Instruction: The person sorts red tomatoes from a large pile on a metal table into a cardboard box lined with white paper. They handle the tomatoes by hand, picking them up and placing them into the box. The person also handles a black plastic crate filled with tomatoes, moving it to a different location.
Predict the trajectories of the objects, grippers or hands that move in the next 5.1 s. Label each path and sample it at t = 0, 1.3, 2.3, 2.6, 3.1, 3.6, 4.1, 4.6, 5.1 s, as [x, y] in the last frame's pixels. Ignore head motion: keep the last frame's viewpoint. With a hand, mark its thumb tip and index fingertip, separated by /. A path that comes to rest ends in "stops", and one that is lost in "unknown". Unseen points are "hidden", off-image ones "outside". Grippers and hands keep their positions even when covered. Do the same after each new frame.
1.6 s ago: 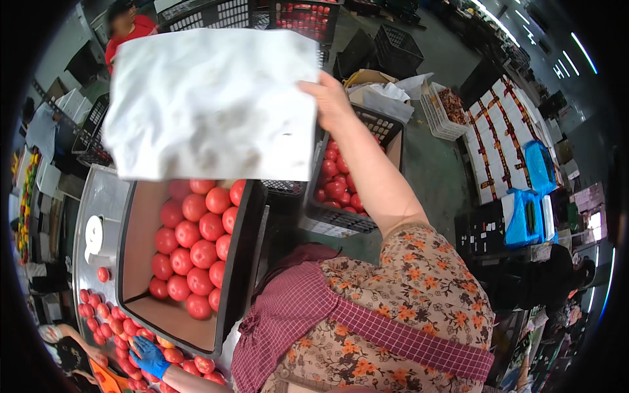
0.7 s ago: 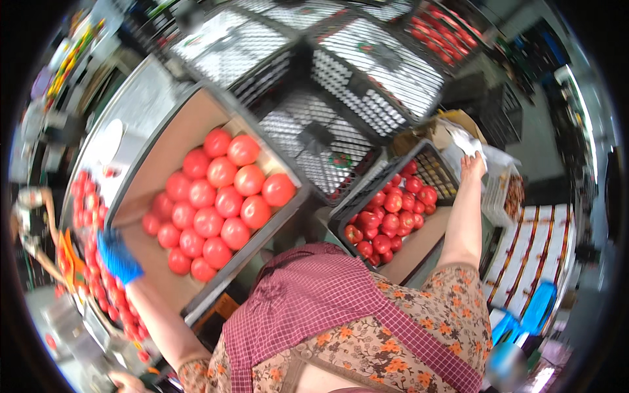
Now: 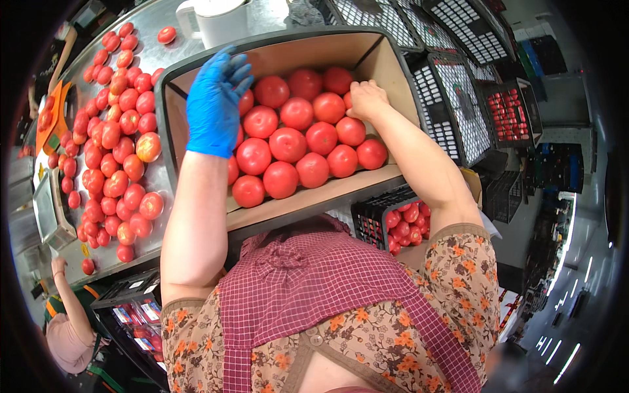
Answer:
orange-red tomato: [353, 100] [288, 106] [274, 88] [119, 138] [88, 157] hidden hidden hidden hidden
orange-red tomato: [337, 82] [333, 67] [240, 42] [96, 130] hidden hidden hidden hidden hidden
orange-red tomato: [329, 108] [329, 108] [329, 108] [330, 106] [328, 105] [272, 110] [251, 105] [276, 143] [272, 153]
red tomato: [305, 84] [305, 84] [305, 84] [305, 84] [305, 84] [305, 84] [303, 81] [308, 95] [291, 95]
left hand: [220, 58]/[232, 48] [268, 74]/[280, 77] [211, 51]/[258, 45] [92, 142]/[112, 123] [76, 158]/[83, 143] [245, 85]/[270, 86] [228, 79]/[244, 83] [276, 93]/[294, 102] [280, 98]/[296, 98]
right hand: [353, 110]/[356, 89] [339, 53]/[329, 57] [338, 90]/[345, 80] [332, 112]/[339, 93] [323, 111]/[333, 84] [297, 76]/[294, 93] [297, 91]/[317, 63] [324, 62]/[295, 88] [312, 81]/[305, 96]

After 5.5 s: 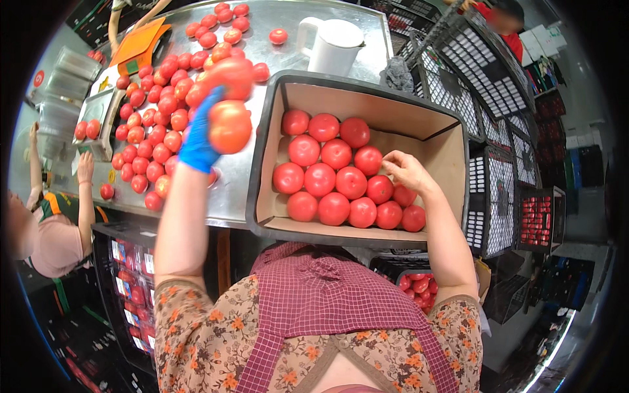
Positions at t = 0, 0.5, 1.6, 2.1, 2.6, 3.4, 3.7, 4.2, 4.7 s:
black crate lined with cardboard: [359, 162] [359, 162] [367, 170] [366, 170] [367, 166] [359, 176] stops
white lidded jug: [336, 47] [336, 47] [362, 69] stops
red tomato: [369, 160] [369, 160] [369, 160] [369, 160] [369, 160] [369, 160] [363, 172] [370, 165] [353, 140]
left hand: [220, 91]/[238, 92] [258, 48]/[247, 28] [322, 73]/[325, 63] [314, 65]/[316, 47] [260, 129]/[268, 112] [275, 119]/[263, 92] [339, 116]/[340, 104] [362, 166]/[362, 129] [348, 124]/[354, 118]
right hand: [384, 164]/[384, 163] [381, 259]/[389, 232] [386, 249]/[389, 247] [397, 245]/[403, 234] [454, 231]/[456, 232] [422, 202]/[430, 177] [371, 186]/[366, 155] [387, 145]/[359, 159] [359, 162]/[353, 134]

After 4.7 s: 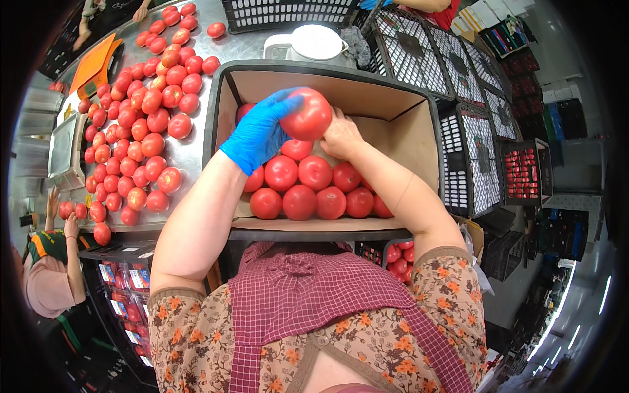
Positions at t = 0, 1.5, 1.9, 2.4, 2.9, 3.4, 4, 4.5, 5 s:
red tomato: [306, 114] [294, 173] [315, 157] [125, 149] hidden hidden hidden hidden hidden
red tomato: hidden [336, 130] [341, 108] hidden hidden hidden hidden hidden hidden
red tomato: [314, 172] [314, 172] [314, 172] [314, 172] [314, 170] [321, 140] [284, 97] [286, 106] [291, 121]
red tomato: [297, 147] [297, 147] [297, 147] [297, 147] [297, 147] [297, 146] [297, 143] [347, 120] [345, 123]
left hand: [296, 97]/[305, 92] [330, 156]/[329, 117] [321, 121]/[330, 105] [115, 141]/[123, 133] [197, 82]/[205, 70] [320, 158]/[325, 116] [259, 72]/[285, 83] [267, 74]/[288, 86] [284, 88]/[298, 102]
right hand: [323, 137]/[312, 110] [341, 128]/[344, 109] [373, 110]/[350, 114] [334, 183]/[333, 153] [319, 186]/[319, 153] [341, 109]/[306, 137] [301, 156]/[297, 126] [375, 101]/[333, 114] [379, 105]/[331, 121]

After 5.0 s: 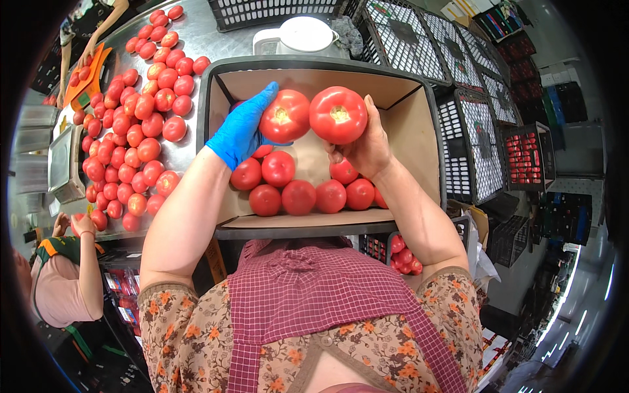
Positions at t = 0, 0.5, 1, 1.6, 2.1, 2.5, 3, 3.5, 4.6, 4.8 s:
red tomato: [284, 116] [299, 148] [321, 136] [319, 123] [480, 224] hidden hidden hidden hidden hidden
red tomato: [338, 115] [322, 123] [299, 109] [283, 99] [110, 150] hidden hidden hidden hidden hidden
red tomato: [344, 170] [344, 170] [344, 170] [344, 170] [344, 170] [344, 170] [342, 165] [334, 138] [317, 171] [320, 168]
orange-red tomato: [373, 169] [373, 169] [373, 169] [373, 169] [373, 169] [373, 169] [373, 169] [373, 169] [350, 130] [351, 125]
left hand: [274, 83]/[290, 96] [298, 111]/[310, 115] [278, 91]/[310, 101] [250, 75]/[296, 83] [106, 141]/[115, 136] [130, 98]/[143, 88] [322, 119]/[320, 102] [341, 150]/[339, 120] [338, 126]/[345, 138] [345, 124]/[351, 123]
right hand: [373, 94]/[325, 114] [359, 106]/[322, 126] [349, 102]/[335, 104] [337, 113]/[324, 97] [492, 237]/[488, 225] [450, 195]/[460, 180] [347, 176]/[337, 152] [347, 136]/[348, 137] [355, 163]/[355, 103] [363, 196]/[348, 169]

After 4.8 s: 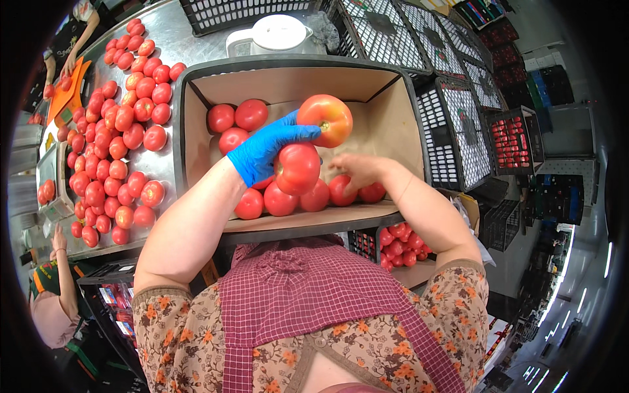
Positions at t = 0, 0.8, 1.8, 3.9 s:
red tomato: [297, 168] [290, 140] [185, 115] hidden
orange-red tomato: [324, 121] [293, 91] [148, 73] hidden
red tomato: [342, 190] [349, 126] [183, 73] hidden
red tomato: [314, 196] [314, 196] [314, 196] [311, 138]
red tomato: [371, 191] [371, 191] [371, 191] [274, 170]
left hand: [318, 121]/[325, 119] [284, 89]/[304, 96] [135, 87]/[184, 60] [280, 132]/[286, 123]
right hand: [346, 191]/[329, 165] [374, 127]/[336, 115] [350, 165]/[353, 150] [325, 101]/[292, 132]

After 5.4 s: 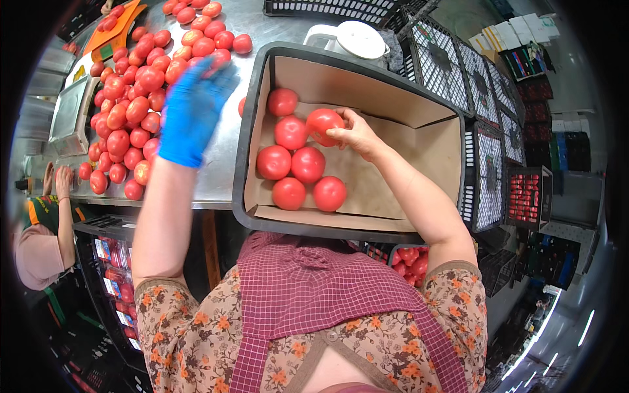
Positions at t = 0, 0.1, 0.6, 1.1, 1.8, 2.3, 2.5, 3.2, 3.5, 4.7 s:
red tomato: [324, 127] [330, 128] [337, 124] [323, 107] [320, 154] [319, 161] [275, 131] [115, 93] hidden hidden
red tomato: [329, 194] [329, 194] [329, 194] [330, 186] [368, 140] [353, 108] [292, 68] hidden hidden hidden
orange-red tomato: [282, 102] [282, 102] [282, 102] [282, 102] [282, 102] [282, 102] [281, 102] [277, 100] [302, 91] [310, 146]
red tomato: [291, 133] [291, 133] [291, 133] [291, 133] [291, 133] [291, 133] [291, 133] [291, 133] [291, 133] [354, 129]
left hand: [199, 67]/[215, 59] [278, 89]/[282, 74] [338, 144]/[336, 96] [309, 88]/[319, 91] [331, 110]/[339, 126] [330, 107]/[343, 120] [260, 77]/[295, 87] [99, 99]/[117, 88] [251, 84]/[245, 52] [323, 104]/[325, 112]
right hand: [330, 131]/[330, 113] [342, 130]/[329, 115] [334, 169]/[328, 151] [332, 199]/[329, 172] [394, 118]/[350, 133] [386, 85]/[354, 105] [340, 80]/[323, 88] [272, 114]/[285, 88] [322, 76]/[291, 91] [381, 101]/[336, 119]

